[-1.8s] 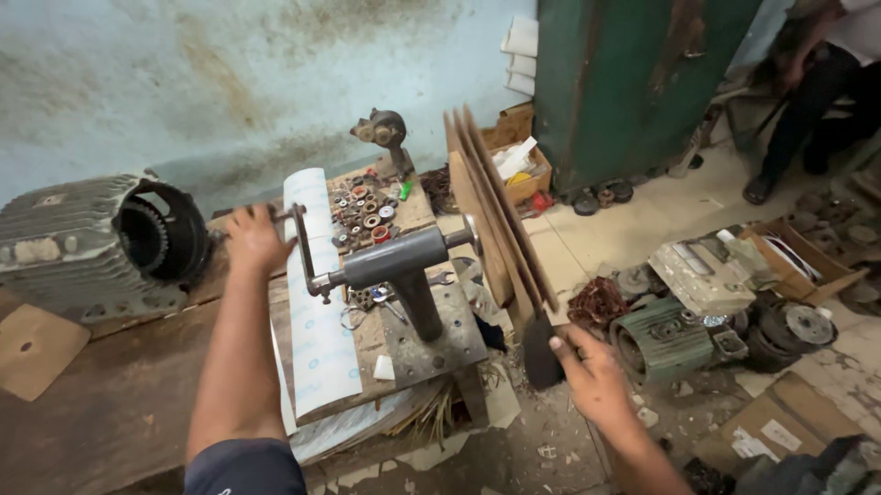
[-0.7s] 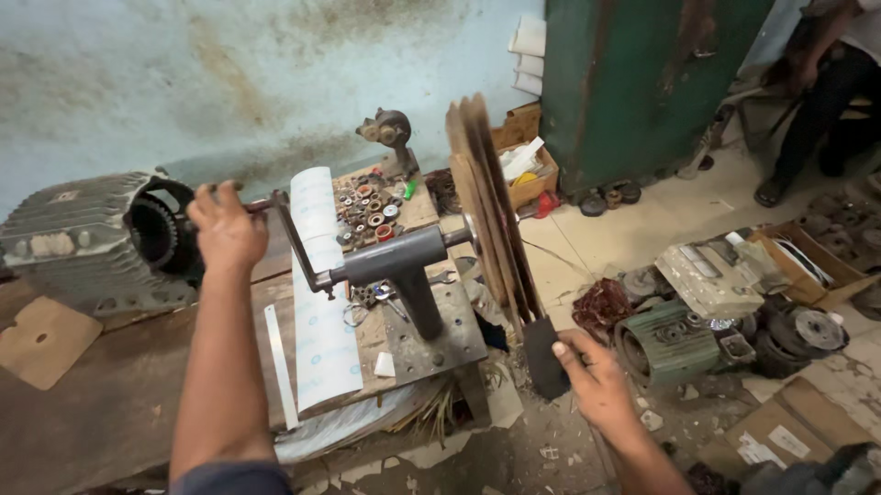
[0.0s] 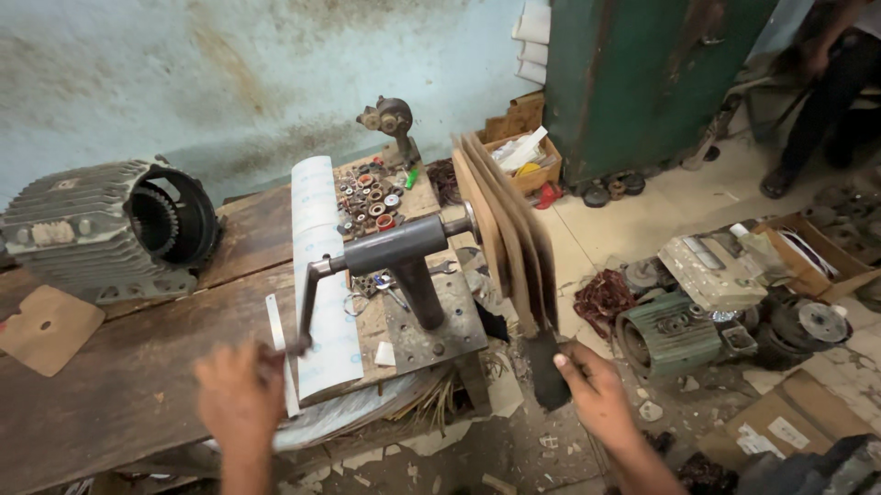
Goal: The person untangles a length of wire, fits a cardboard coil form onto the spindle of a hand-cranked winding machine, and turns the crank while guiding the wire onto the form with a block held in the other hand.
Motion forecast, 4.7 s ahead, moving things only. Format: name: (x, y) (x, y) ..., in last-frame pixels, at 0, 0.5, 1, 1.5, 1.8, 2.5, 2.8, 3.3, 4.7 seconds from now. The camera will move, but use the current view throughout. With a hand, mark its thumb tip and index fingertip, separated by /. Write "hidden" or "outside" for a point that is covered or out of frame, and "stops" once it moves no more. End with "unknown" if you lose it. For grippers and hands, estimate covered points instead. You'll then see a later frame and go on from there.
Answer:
metal winding machine crank: (307, 308) (302, 234) (328, 308) (292, 232) (313, 275) (293, 233) (314, 275) (289, 282) (319, 268)
layered cardboard coil form: (507, 231) (499, 211) (494, 215) (493, 210) (505, 209) (494, 207) (501, 203) (507, 206) (509, 214)
left hand: (281, 357)/(263, 355) (289, 214)/(249, 173) (334, 361)/(313, 354) (254, 198)/(227, 181) (329, 282)/(311, 264) (260, 196)/(231, 189) (339, 278)/(309, 270) (244, 299)/(223, 291) (332, 287)/(303, 246)

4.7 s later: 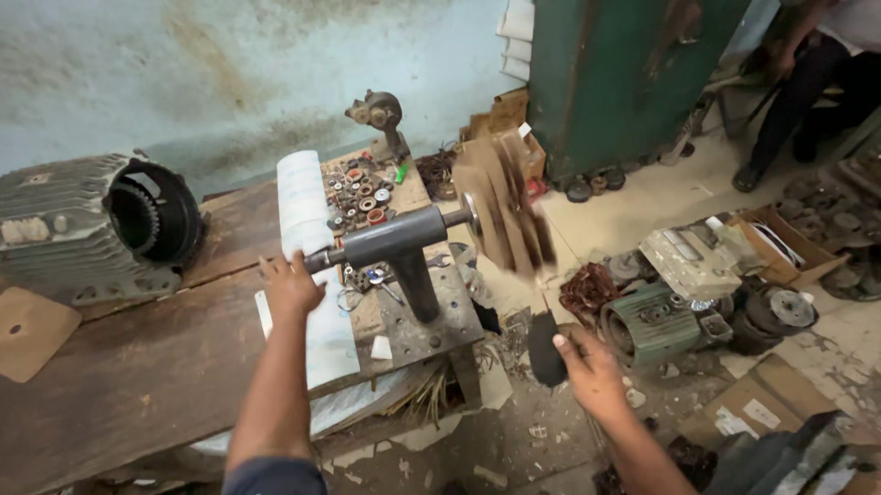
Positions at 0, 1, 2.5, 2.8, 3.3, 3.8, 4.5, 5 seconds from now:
metal winding machine crank: (311, 263) (313, 263) (284, 250) (309, 238) (298, 290) (314, 265) (287, 228) (322, 307)
layered cardboard coil form: (501, 206) (501, 207) (494, 189) (498, 214) (506, 220) (501, 206) (489, 203) (492, 209)
black wire guide block: (545, 349) (548, 363) (550, 359) (542, 354) (547, 362) (543, 362) (547, 370) (548, 375)
thin copper wire: (541, 294) (541, 297) (536, 273) (540, 289) (547, 314) (537, 295) (539, 312) hidden
left hand: (325, 281)/(295, 240) (327, 287)/(304, 246) (223, 240)/(209, 240) (307, 238)/(277, 199) (258, 340)/(243, 327) (321, 271)/(301, 234) (246, 205)/(204, 168) (320, 371)/(303, 355)
right hand: (558, 339)/(557, 338) (560, 350)/(558, 351) (562, 348)/(562, 350) (553, 341)/(550, 346) (558, 350)/(555, 352) (555, 353)/(553, 353) (558, 358)/(556, 358) (561, 364)/(558, 362)

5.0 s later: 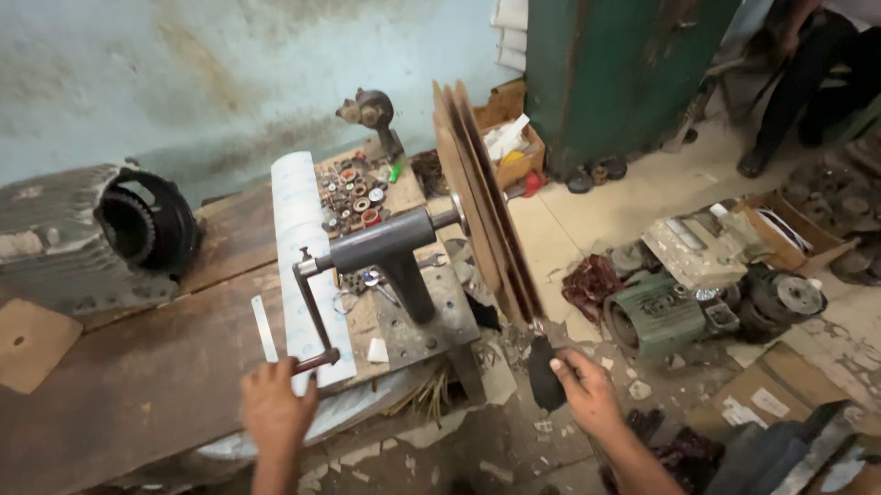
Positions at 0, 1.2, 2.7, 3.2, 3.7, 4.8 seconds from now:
metal winding machine crank: (315, 312) (295, 308) (306, 249) (293, 303) (304, 248) (303, 241)
layered cardboard coil form: (485, 206) (494, 220) (494, 217) (496, 224) (491, 220) (493, 216)
black wire guide block: (545, 374) (540, 370) (540, 357) (541, 361) (534, 345) (545, 366)
left hand: (315, 377)/(296, 361) (264, 358)/(247, 358) (308, 252)/(275, 220) (254, 362)/(241, 351) (308, 250)/(273, 217) (308, 243)/(269, 214)
right hand: (558, 363)/(556, 361) (550, 359)/(547, 360) (550, 342)/(550, 344) (554, 349)/(553, 346) (544, 329)/(542, 325) (557, 353)/(558, 349)

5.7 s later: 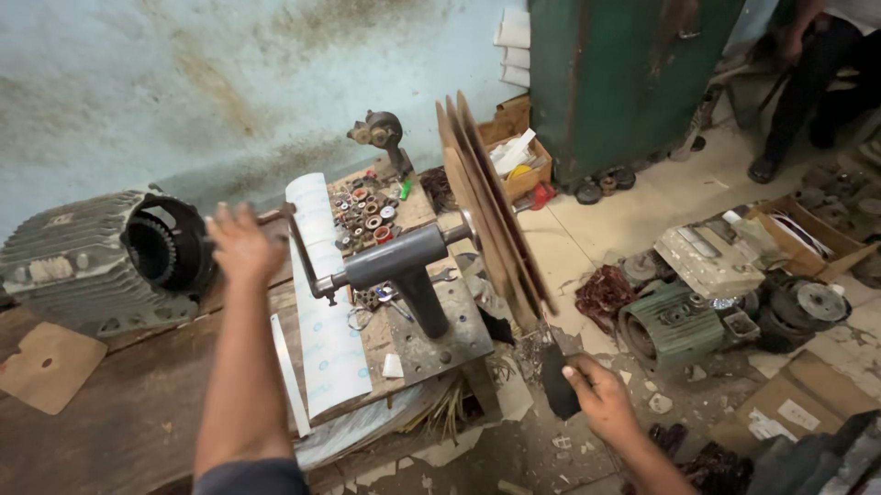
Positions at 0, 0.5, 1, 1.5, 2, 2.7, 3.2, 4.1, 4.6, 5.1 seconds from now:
metal winding machine crank: (301, 250) (325, 327) (302, 249) (332, 327) (306, 251) (295, 273) (333, 299) (327, 287) (293, 267) (335, 309)
layered cardboard coil form: (493, 217) (502, 228) (496, 211) (499, 218) (499, 212) (502, 196) (496, 204) (503, 203) (496, 197) (494, 214)
left hand: (284, 234)/(243, 198) (316, 395)/(296, 383) (268, 229)/(241, 198) (339, 380)/(317, 375) (277, 235)/(245, 194) (248, 275)/(223, 263) (358, 336)/(331, 316) (352, 320)/(316, 285) (239, 259)/(211, 254) (349, 360)/(329, 340)

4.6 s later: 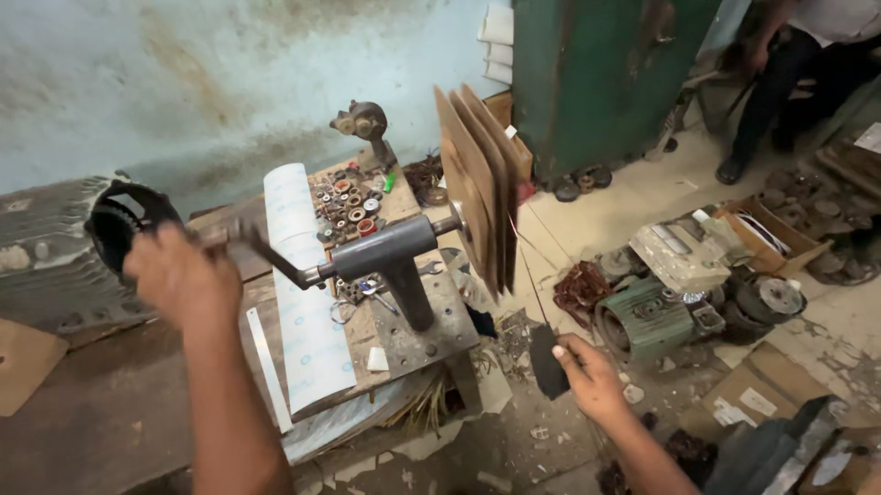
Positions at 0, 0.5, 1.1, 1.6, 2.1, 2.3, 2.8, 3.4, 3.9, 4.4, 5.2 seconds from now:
metal winding machine crank: (274, 257) (317, 301) (289, 245) (307, 321) (287, 241) (300, 279) (275, 273) (306, 283) (310, 262) (299, 282) (314, 296)
layered cardboard coil form: (482, 190) (478, 207) (485, 207) (491, 219) (485, 208) (489, 200) (487, 192) (488, 198) (491, 224) (490, 203) (471, 198)
black wire guide block: (548, 362) (544, 362) (541, 358) (542, 369) (541, 356) (543, 360) (549, 363) (546, 354) (570, 428) (559, 406) (514, 349)
thin copper wire: (531, 282) hidden hidden hidden hidden (534, 295) (532, 288) (532, 284) (548, 333) (533, 316) (510, 310)
left hand: (217, 248)/(186, 243) (331, 354)/(310, 333) (267, 219)/(230, 182) (290, 387)/(273, 381) (273, 235)/(230, 184) (330, 319)/(293, 269) (224, 269)/(202, 280) (331, 305)/(297, 278) (315, 267)/(283, 243) (330, 298)/(289, 269) (338, 338)/(309, 324)
right hand: (558, 350)/(558, 352) (555, 350)/(554, 352) (549, 345)/(548, 348) (549, 352)/(553, 358) (548, 343)/(547, 347) (552, 347)/(551, 352) (559, 354)/(556, 353) (556, 343)/(552, 341) (587, 421)/(580, 402) (571, 396)/(567, 382) (513, 328)/(516, 330)

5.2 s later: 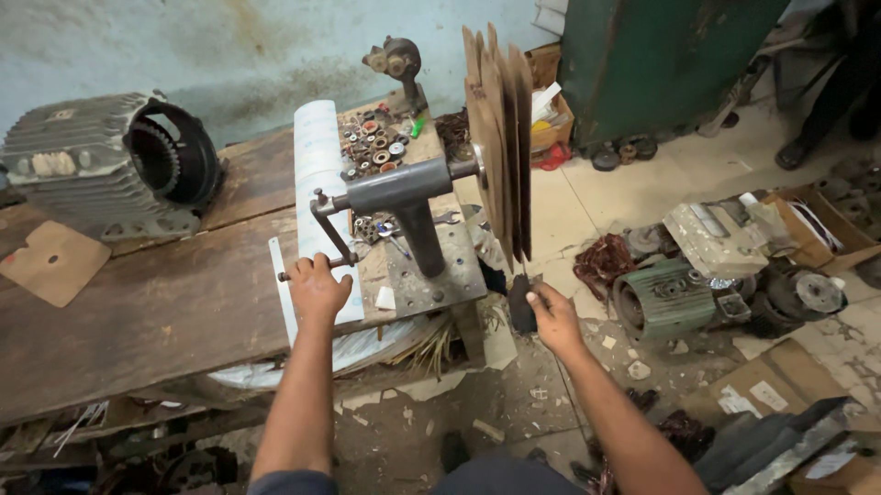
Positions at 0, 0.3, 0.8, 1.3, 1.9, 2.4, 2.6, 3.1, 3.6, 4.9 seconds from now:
metal winding machine crank: (332, 231) (323, 253) (300, 169) (336, 229) (294, 174) (335, 232) (323, 252) (315, 176) (322, 251) (306, 167)
layered cardboard coil form: (498, 148) (506, 159) (504, 151) (507, 149) (502, 145) (506, 154) (515, 172) (513, 158) (515, 171) (508, 152)
black wire guide block: (522, 305) (528, 320) (532, 314) (534, 329) (540, 325) (537, 322) (539, 323) (529, 301) (541, 326) (540, 315)
left hand: (351, 274)/(325, 258) (311, 307)/(304, 302) (259, 138)/(226, 106) (352, 272)/(326, 242) (253, 143)/(218, 121) (353, 282)/(331, 253) (305, 307)/(293, 303) (308, 179)/(270, 118) (310, 310)/(291, 300) (272, 140)/(246, 108)
right hand: (523, 285)/(526, 287) (535, 303)/(537, 304) (539, 300)/(541, 295) (543, 318)/(544, 317) (550, 314)/(550, 312) (547, 314)/(548, 313) (550, 312)/(549, 312) (545, 291)/(543, 291) (553, 316)/(551, 319) (551, 305)/(551, 307)

